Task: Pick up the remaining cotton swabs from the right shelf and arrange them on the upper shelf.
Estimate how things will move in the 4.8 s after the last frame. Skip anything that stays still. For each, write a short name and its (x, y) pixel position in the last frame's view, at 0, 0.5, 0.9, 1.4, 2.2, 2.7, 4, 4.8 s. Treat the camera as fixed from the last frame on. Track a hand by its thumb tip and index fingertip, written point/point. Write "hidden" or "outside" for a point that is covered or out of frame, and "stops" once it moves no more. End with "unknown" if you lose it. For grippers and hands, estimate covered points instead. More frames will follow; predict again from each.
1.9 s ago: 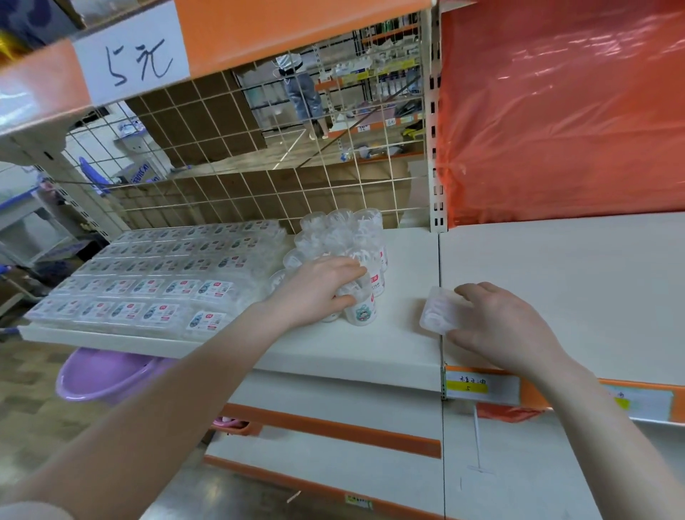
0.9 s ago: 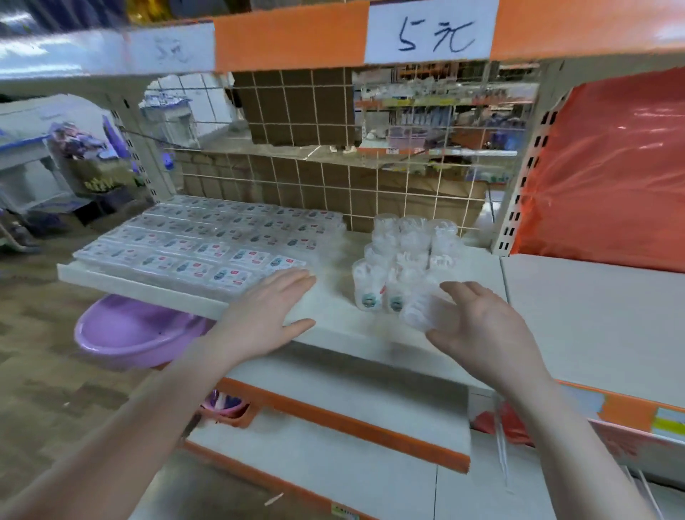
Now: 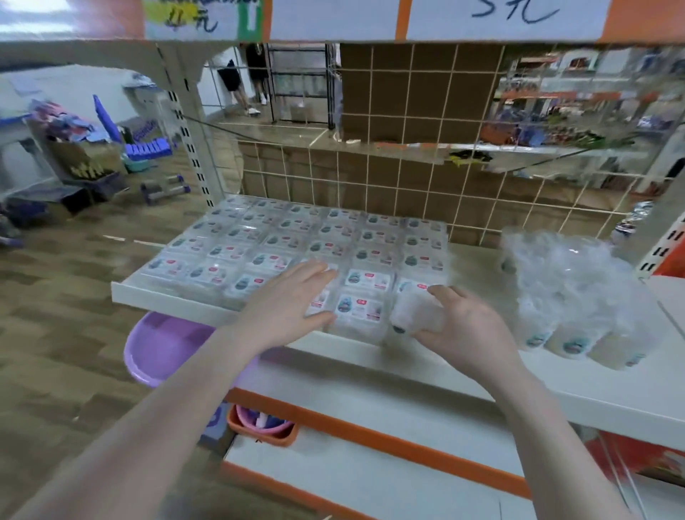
clear rectangular cotton swab box: (415, 311) (407, 295) (398, 279) (424, 273) (427, 306) (419, 321) (427, 323) (427, 323)
left hand: (336, 310)/(336, 263) (336, 296)/(335, 266) (335, 293)/(335, 267) (335, 294)/(335, 268) (336, 293)/(335, 268) (337, 291)/(338, 264) (156, 262)/(166, 237) (171, 275)/(183, 238)
right hand: (414, 324)/(425, 279) (401, 304)/(413, 268) (397, 294)/(389, 245) (422, 285)/(444, 244) (427, 328)/(435, 283) (421, 337)/(426, 291) (245, 282)/(261, 255) (223, 314)/(226, 279)

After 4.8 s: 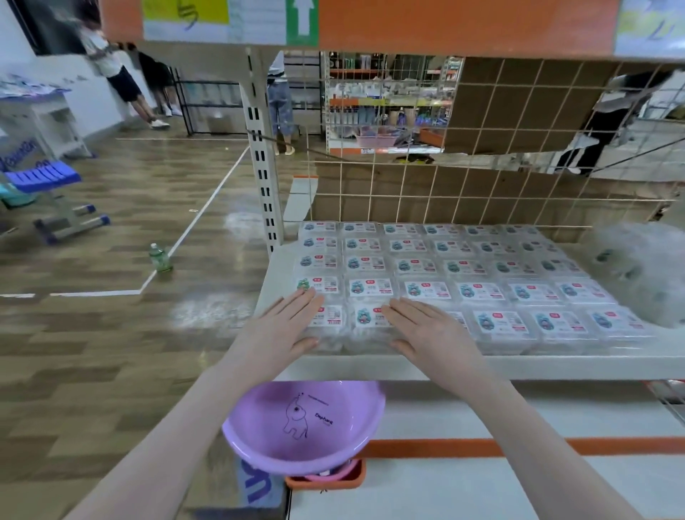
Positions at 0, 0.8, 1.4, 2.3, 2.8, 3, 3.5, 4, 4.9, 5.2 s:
left hand: (321, 331)/(324, 284) (328, 335)/(324, 280) (370, 331)/(373, 280) (399, 337)/(391, 275) (421, 338)/(408, 265) (444, 337)/(433, 267) (457, 338)/(447, 270) (499, 335)/(485, 274) (500, 336)/(487, 272) (536, 332)/(484, 271)
right hand: (401, 364)/(393, 323) (397, 339)/(398, 288) (452, 354)/(440, 311) (469, 337)/(476, 282) (493, 344)/(506, 273) (513, 344)/(521, 274) (522, 346)/(518, 274) (554, 345)/(545, 289) (600, 336)/(599, 277) (611, 323)/(603, 274)

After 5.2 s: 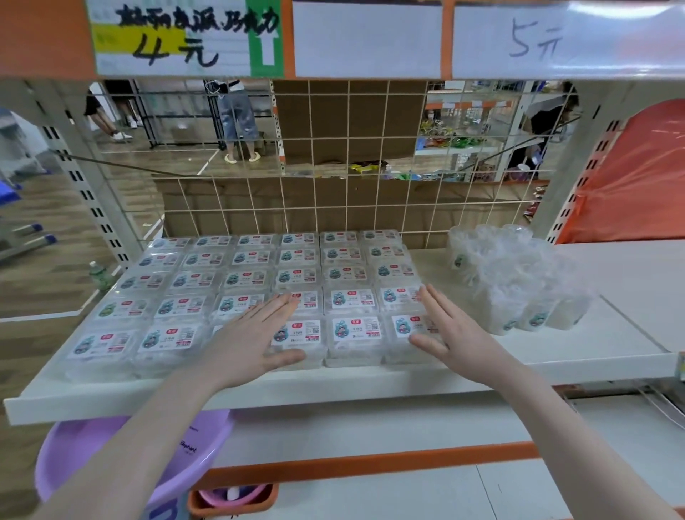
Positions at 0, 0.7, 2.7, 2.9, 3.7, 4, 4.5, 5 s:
left hand: (305, 354)/(297, 288) (263, 306)/(254, 278) (170, 317)/(197, 284) (175, 323)/(197, 291) (209, 288)/(199, 277) (199, 287)/(193, 273) (200, 285)/(191, 270) (202, 283)/(193, 267)
right hand: (408, 336)/(422, 283) (409, 264)/(420, 270) (387, 250)/(410, 244) (390, 244)/(403, 251) (399, 252)/(414, 254) (393, 243)/(397, 250) (397, 245)/(396, 253) (399, 244)/(402, 258)

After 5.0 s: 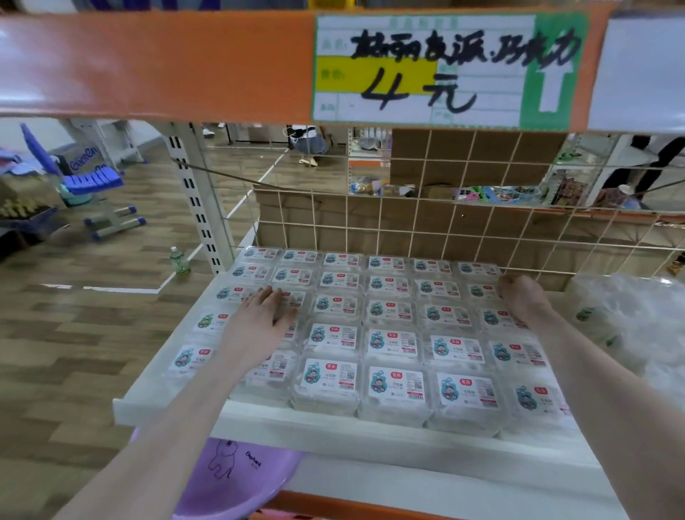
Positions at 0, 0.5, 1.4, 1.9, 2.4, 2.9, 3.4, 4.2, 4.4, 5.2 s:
left hand: (293, 305)/(282, 285) (229, 297)/(222, 293) (320, 326)/(312, 295) (493, 357)/(470, 315) outside (675, 392)/(677, 341) outside/(648, 318) (651, 350)/(616, 313) (650, 349)/(618, 315) (614, 279)/(577, 264)
right hand: (502, 281)/(503, 298) (444, 294)/(447, 279) (466, 357)/(484, 338) outside outside outside outside outside outside outside

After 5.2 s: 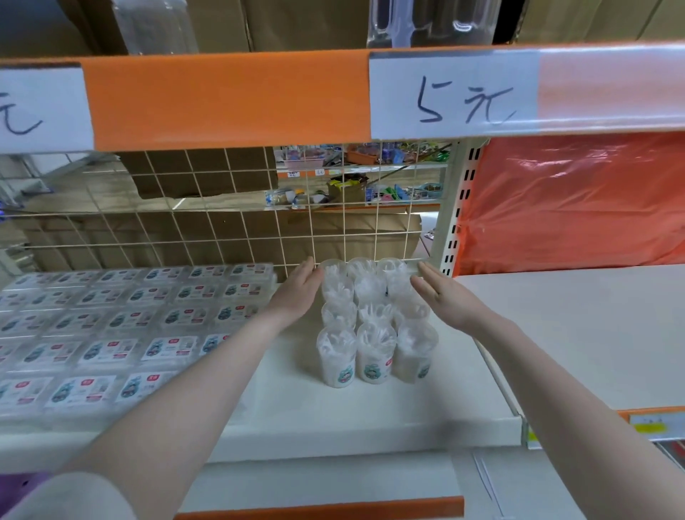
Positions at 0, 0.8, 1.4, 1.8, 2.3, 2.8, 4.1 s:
left hand: (322, 265)/(315, 255) (337, 266)/(330, 261) (338, 268)/(332, 261) (339, 269)/(332, 260) (334, 270)/(325, 256) (333, 274)/(323, 258) (349, 323)/(344, 298)
right hand: (411, 279)/(418, 263) (401, 269)/(402, 261) (389, 266)/(398, 251) (390, 266)/(402, 249) (416, 277)/(421, 264) (421, 282)/(422, 281) (418, 340)/(420, 322)

